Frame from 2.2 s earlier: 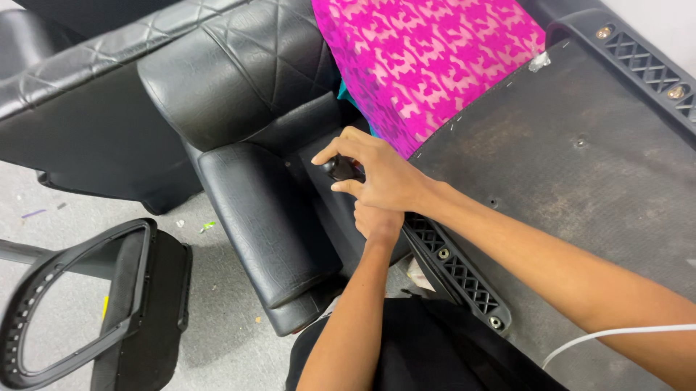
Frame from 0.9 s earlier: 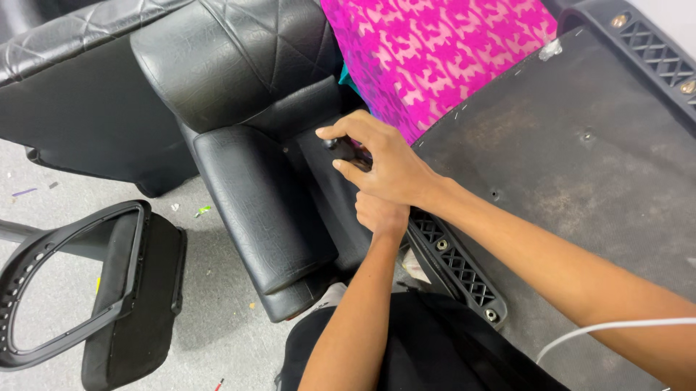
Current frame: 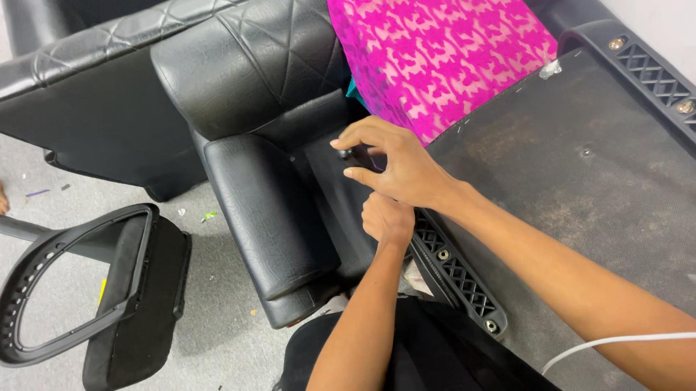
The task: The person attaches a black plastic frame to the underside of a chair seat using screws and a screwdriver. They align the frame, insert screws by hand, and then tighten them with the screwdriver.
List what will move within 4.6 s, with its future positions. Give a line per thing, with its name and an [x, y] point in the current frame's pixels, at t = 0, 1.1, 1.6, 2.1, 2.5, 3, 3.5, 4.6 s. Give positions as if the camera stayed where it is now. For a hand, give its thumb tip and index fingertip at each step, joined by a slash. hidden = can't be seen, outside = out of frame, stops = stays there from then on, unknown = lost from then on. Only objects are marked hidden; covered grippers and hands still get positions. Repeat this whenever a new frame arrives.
black-handled screwdriver: [357, 157] [361, 157] [343, 162] [355, 156] [356, 159] [364, 164] stops

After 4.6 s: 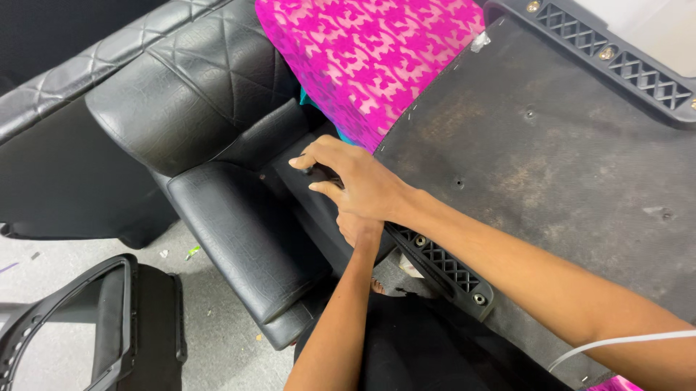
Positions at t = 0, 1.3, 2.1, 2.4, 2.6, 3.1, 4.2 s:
black-handled screwdriver: [320, 174] [316, 168] [317, 189] [320, 180] [320, 176] [306, 168] [306, 161]
left hand: [378, 183]/[364, 198] [384, 202]/[358, 196] [370, 192]/[350, 194] [374, 190]/[348, 197] [394, 200]/[362, 206] [402, 206]/[376, 203] [385, 198]/[340, 198]
right hand: [310, 191]/[297, 165] [297, 183]/[296, 161] [309, 205]/[291, 185] [315, 202]/[294, 176] [312, 194]/[291, 169] [297, 190]/[277, 159] [309, 177]/[286, 148]

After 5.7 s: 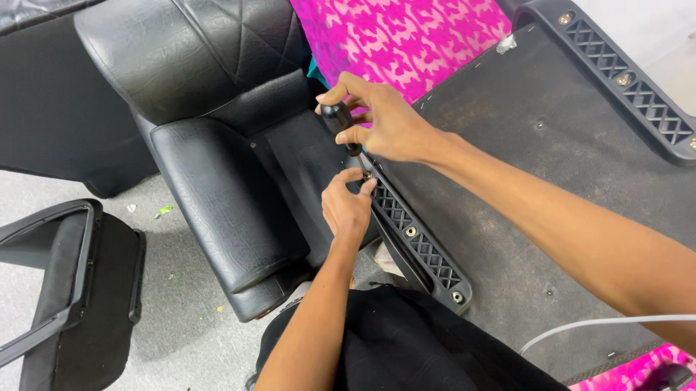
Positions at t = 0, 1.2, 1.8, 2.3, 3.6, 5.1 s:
black-handled screwdriver: [340, 123] [332, 135] [331, 135] [335, 150] [322, 167] [323, 171]
left hand: [370, 181]/[357, 171] [363, 167]/[355, 166] [364, 168]/[354, 168] [364, 178]/[354, 174] stops
right hand: [340, 137]/[324, 106] [330, 154]/[318, 125] [326, 162]/[319, 127] [322, 171]/[315, 140] [324, 181]/[301, 153] [319, 177]/[308, 158]

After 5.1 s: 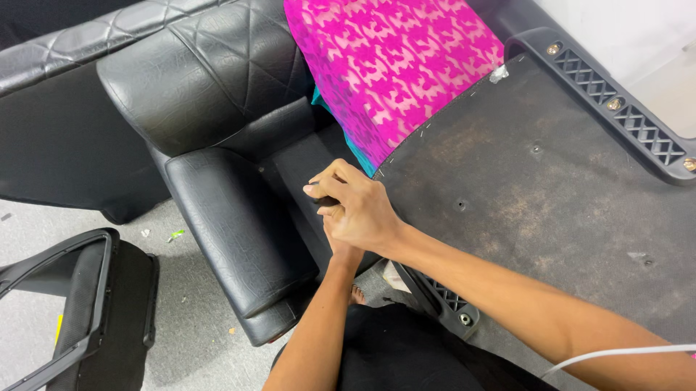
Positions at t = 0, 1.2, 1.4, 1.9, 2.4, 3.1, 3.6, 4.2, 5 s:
black-handled screwdriver: [325, 200] [314, 203] [316, 202] [309, 215] [306, 210] [306, 205] [302, 205] [307, 204] [307, 202]
left hand: [365, 200]/[350, 187] [367, 199]/[367, 198] [369, 199]/[369, 198] [366, 196]/[368, 196] stops
right hand: [321, 206]/[310, 188] [300, 208]/[324, 218] [301, 201]/[315, 217] [292, 225]/[316, 225] [289, 213]/[313, 222] [286, 205]/[303, 220] [293, 223]/[318, 225] [286, 203]/[305, 221] [286, 193]/[299, 217]

